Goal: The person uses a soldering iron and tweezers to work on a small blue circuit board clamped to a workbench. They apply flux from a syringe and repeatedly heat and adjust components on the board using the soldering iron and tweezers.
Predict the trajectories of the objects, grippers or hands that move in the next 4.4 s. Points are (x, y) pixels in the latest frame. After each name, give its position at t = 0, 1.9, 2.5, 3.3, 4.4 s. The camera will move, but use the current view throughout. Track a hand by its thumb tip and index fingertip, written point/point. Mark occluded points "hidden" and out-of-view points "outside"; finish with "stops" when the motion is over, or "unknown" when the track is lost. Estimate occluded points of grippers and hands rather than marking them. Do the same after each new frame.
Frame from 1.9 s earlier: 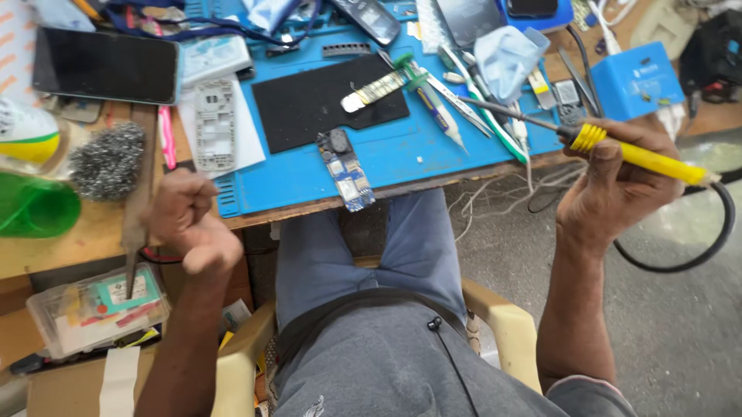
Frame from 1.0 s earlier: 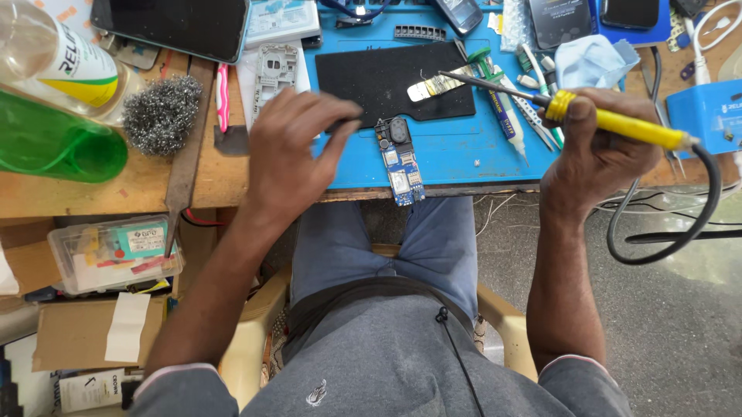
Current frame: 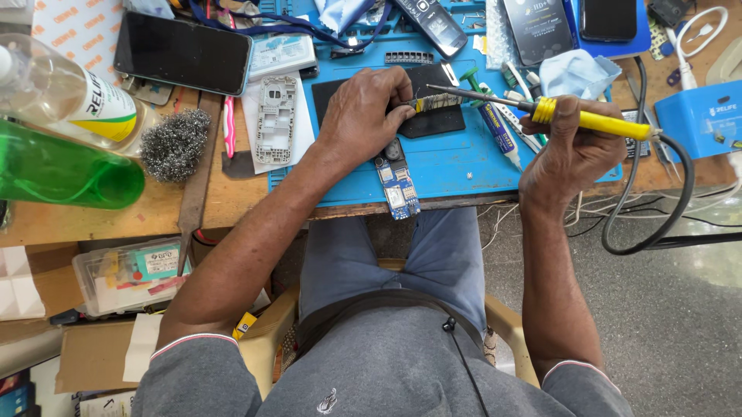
yellow soldering iron: (551, 111) (601, 191) (571, 213) (601, 187) (593, 184)
small blue circuit board: (397, 181) (397, 181) (402, 172) (383, 139) (382, 138)
card wound with solder wire: (431, 102) hidden hidden (418, 111) (418, 111)
left hand: (411, 111)/(400, 101) (389, 149)/(380, 128) (406, 225)/(406, 199) (434, 199)/(452, 178) (441, 193)/(460, 176)
right hand: (571, 102)/(564, 108) (629, 190)/(607, 188) (595, 203)/(589, 200) (621, 178)/(646, 179) (610, 173)/(631, 173)

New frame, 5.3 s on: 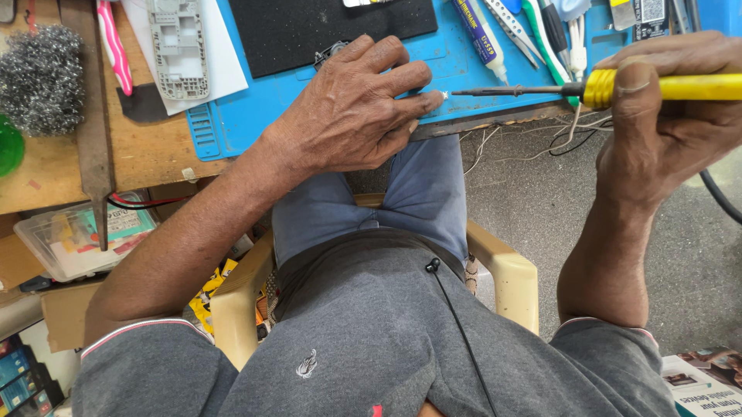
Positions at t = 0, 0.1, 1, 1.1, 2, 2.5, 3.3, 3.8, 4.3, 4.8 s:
right hand: (630, 70)/(646, 72) (632, 69)/(647, 72) (645, 52)/(644, 62) (637, 55)/(641, 61) (644, 61)/(644, 62) (638, 60)/(640, 64) (650, 51)/(640, 64) unknown

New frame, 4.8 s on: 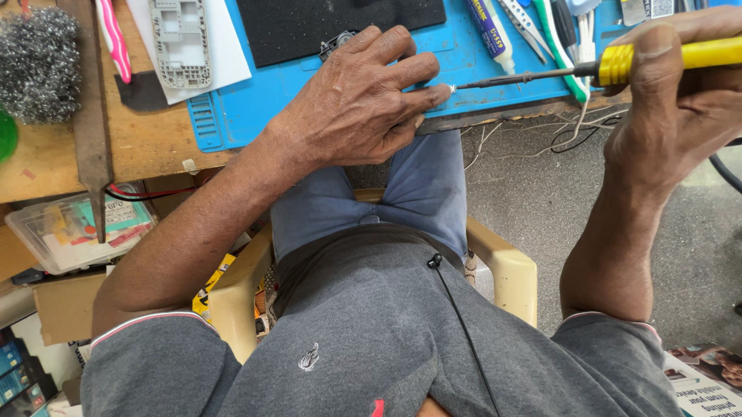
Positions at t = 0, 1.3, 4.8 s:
small blue circuit board: hidden (340, 42) (350, 93)

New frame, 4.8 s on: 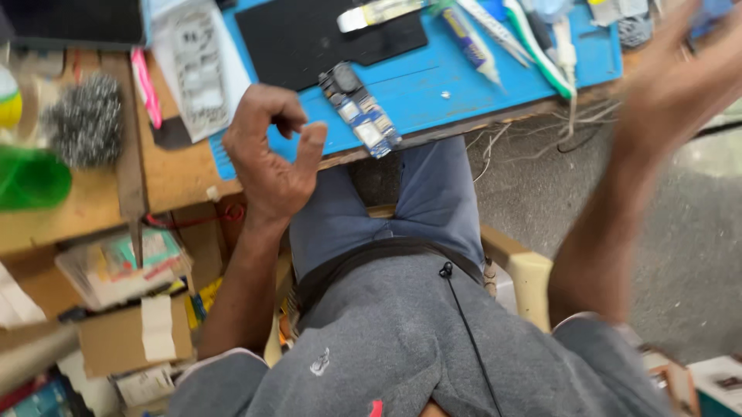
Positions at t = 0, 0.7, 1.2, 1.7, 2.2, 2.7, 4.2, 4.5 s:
small blue circuit board: (359, 110) (365, 109) (351, 123) (372, 120) stops
rusty flat metal file: (130, 162) (130, 162) (130, 162) (130, 162) (130, 162) (130, 162) (153, 278) (302, 171)
hot air gun handpiece: hidden hidden hidden hidden hidden hidden (582, 135) (621, 127)
left hand: (317, 120)/(292, 117) (387, 166)/(382, 135) (347, 181)/(337, 150) (222, 178)/(207, 170) (267, 129)/(215, 100) (265, 153)/(213, 110) (160, 373)/(119, 341) (248, 248)/(229, 201)
right hand: outside/(663, 1) (459, 95)/(464, 91) (443, 101)/(437, 86) outside outside (626, 158)/(637, 146) (565, 193)/(565, 167) (578, 202)/(582, 169)

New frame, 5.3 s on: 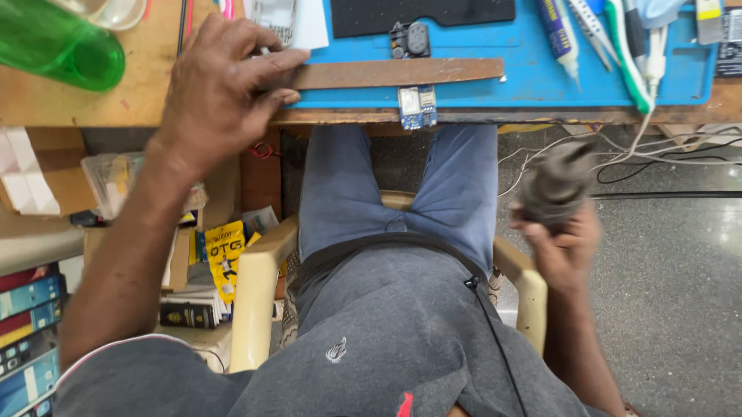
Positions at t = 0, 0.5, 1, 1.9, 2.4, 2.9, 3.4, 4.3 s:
hot air gun handpiece: (554, 188) (368, 181) (378, 172) (413, 148) (409, 148) (405, 154) (407, 156) (419, 151)
perforated metal tweezers: (594, 29) (594, 29) (594, 29) (594, 29) (594, 29) (579, 2) (561, 61) (540, 68)
left hand: (301, 103)/(303, 63) (398, 203)/(387, 164) (405, 191)/(384, 152) (430, 168)/(416, 131) (430, 166)/(418, 134) (427, 170)/(414, 141) (429, 172)/(414, 142) (437, 171)/(418, 133)
right hand: (529, 223)/(545, 190) (449, 179)/(451, 160) (417, 134)/(422, 122) (463, 183)/(470, 176) (635, 58)/(639, 41) (601, 36)/(599, 7) (520, 89)/(534, 68) (560, 100)/(554, 95)

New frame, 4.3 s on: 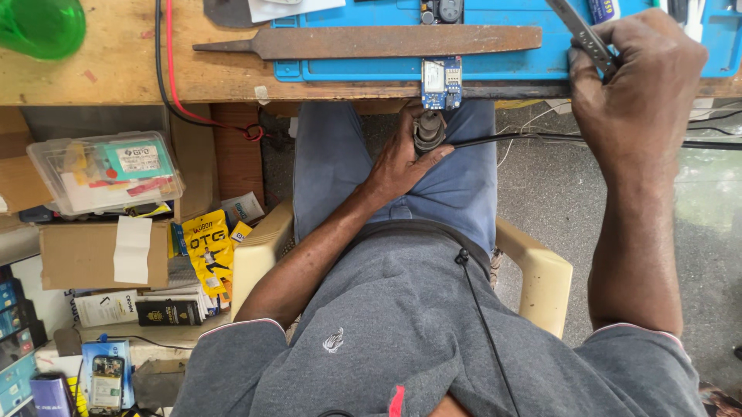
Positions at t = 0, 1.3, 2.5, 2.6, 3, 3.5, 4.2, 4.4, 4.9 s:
hot air gun handpiece: (429, 130) (423, 132) (395, 152) (397, 152) (401, 145) stops
perforated metal tweezers: (583, 35) outside outside outside outside stops
flux paste syringe with green plunger: (603, 9) (603, 9) (603, 9) outside (668, 25) (549, 79) (531, 77) (529, 78) (523, 82)
left hand: (449, 151)/(427, 110) (446, 150)/(431, 119) (421, 167)/(406, 137) (421, 167)/(408, 134) (427, 163)/(408, 132) stops
right hand: (598, 72)/(593, 65) outside/(730, 14) outside outside (688, 31)/(706, 3) (552, 92)/(722, 75) (537, 78)/(679, 63) (537, 79)/(689, 55) (531, 84)/(669, 67)

